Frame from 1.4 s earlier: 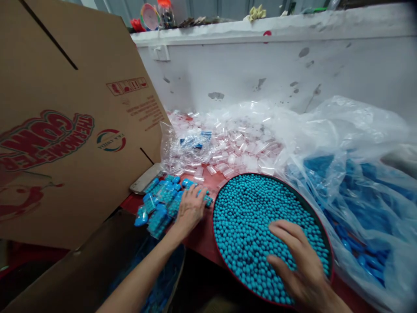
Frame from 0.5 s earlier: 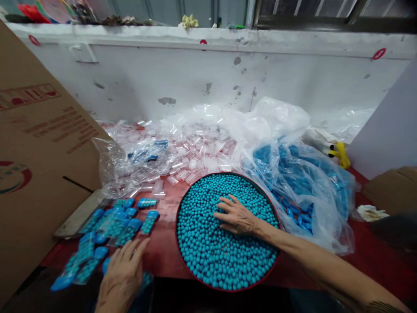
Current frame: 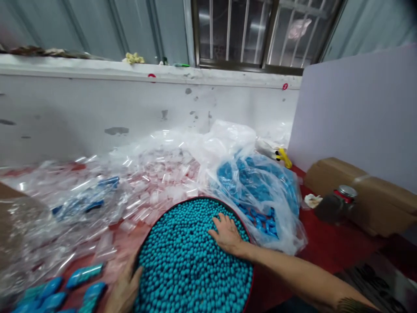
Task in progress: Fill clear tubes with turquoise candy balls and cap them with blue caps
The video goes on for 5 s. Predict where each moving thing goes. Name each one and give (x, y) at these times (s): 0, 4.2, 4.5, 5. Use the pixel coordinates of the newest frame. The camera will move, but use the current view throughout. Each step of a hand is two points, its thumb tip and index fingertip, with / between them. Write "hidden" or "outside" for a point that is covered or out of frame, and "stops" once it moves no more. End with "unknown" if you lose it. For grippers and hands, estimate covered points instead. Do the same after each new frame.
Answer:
handful of loose clear tubes: hidden (191, 198) (192, 224) (188, 227)
right hand: (212, 231)/(214, 221) (192, 182)/(189, 177) (191, 191)/(187, 182) (223, 209)/(212, 201)

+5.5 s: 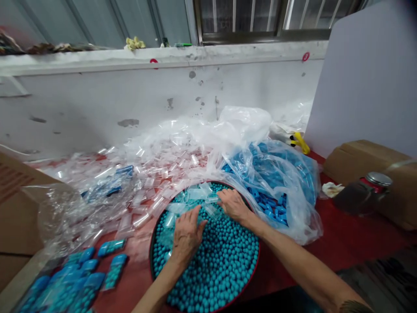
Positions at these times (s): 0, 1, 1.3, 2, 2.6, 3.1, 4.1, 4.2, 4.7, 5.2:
handful of loose clear tubes: (194, 202) (177, 225) stops
stack of clear plastic tubes: hidden hidden hidden hidden (211, 215) (213, 233) (217, 279) (219, 281) (214, 271) (218, 265)
left hand: (205, 221)/(202, 207) (186, 211)/(187, 213) (196, 206)/(194, 202) (209, 214)/(211, 200) (207, 215)/(210, 211) (200, 220)/(196, 201) (216, 298)/(221, 271) (217, 299)/(222, 275) (214, 287)/(214, 270) (214, 289)/(218, 256)
right hand: (219, 204)/(218, 202) (208, 254)/(208, 259) (210, 234)/(211, 227) (211, 210)/(210, 210) (212, 211)/(215, 216) (221, 217)/(222, 215) (223, 272)/(216, 274) (223, 270)/(217, 273) (216, 253)/(211, 247) (224, 248)/(222, 252)

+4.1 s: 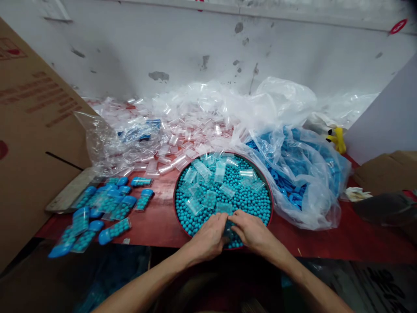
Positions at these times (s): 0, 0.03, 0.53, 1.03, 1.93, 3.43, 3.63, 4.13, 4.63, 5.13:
stack of clear plastic tubes: (228, 228) (230, 229) (225, 221) (230, 219) (227, 210) (224, 215) (224, 217) (224, 219) (225, 219) (226, 223)
left hand: (224, 239)/(231, 224) (225, 240)/(232, 226) (224, 232)/(226, 221) (224, 234)/(230, 213) (216, 221)/(225, 206) (222, 228)/(222, 198) (221, 233)/(222, 198) (224, 238)/(223, 202) (227, 241)/(224, 208) (230, 240)/(224, 205)
right hand: (235, 224)/(228, 224) (236, 223)/(229, 223) (231, 209)/(227, 203) (238, 207)/(235, 210) (231, 204)/(224, 204) (230, 208)/(224, 208) (230, 207)/(225, 210) (233, 209)/(225, 211) (233, 219)/(233, 220) (228, 218)/(224, 221)

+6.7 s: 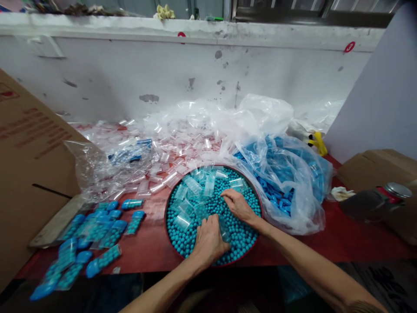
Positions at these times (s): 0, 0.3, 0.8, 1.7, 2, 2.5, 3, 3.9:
stack of clear plastic tubes: (223, 230) (222, 228) (220, 221) (217, 216) (216, 218) (219, 216) (219, 216) (221, 231)
left hand: (225, 243)/(220, 220) (228, 245)/(218, 215) (229, 231)/(216, 214) (227, 219)/(215, 201) (230, 220)/(219, 201) (232, 222)/(215, 201) (231, 223)/(219, 201) (229, 248)/(216, 209)
right hand: (226, 196)/(219, 196) (220, 185)/(216, 184) (221, 182)/(220, 191) (222, 192)/(214, 194) (222, 200)/(215, 196) (217, 189)/(219, 196) (216, 200)/(212, 198) (222, 245)/(213, 214)

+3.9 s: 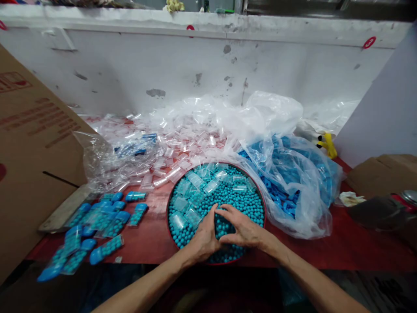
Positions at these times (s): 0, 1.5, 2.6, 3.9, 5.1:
stack of clear plastic tubes: (222, 229) (215, 237) stops
left hand: (229, 247)/(218, 206) (187, 224)/(201, 213) unknown
right hand: (222, 243)/(214, 211) (214, 194)/(205, 186) (236, 182)/(235, 182) (215, 202)/(211, 198) (214, 198)/(206, 196)

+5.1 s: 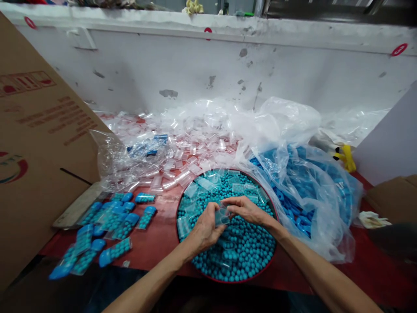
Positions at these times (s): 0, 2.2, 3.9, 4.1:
stack of clear plastic tubes: (222, 216) (225, 211) (220, 211) (220, 207)
left hand: (222, 226)/(221, 208) (223, 222)/(222, 200) (227, 213)/(217, 196) (229, 211)/(222, 193)
right hand: (226, 209)/(218, 205) (230, 203)/(222, 200) (228, 179)/(218, 185) (224, 191)/(216, 192)

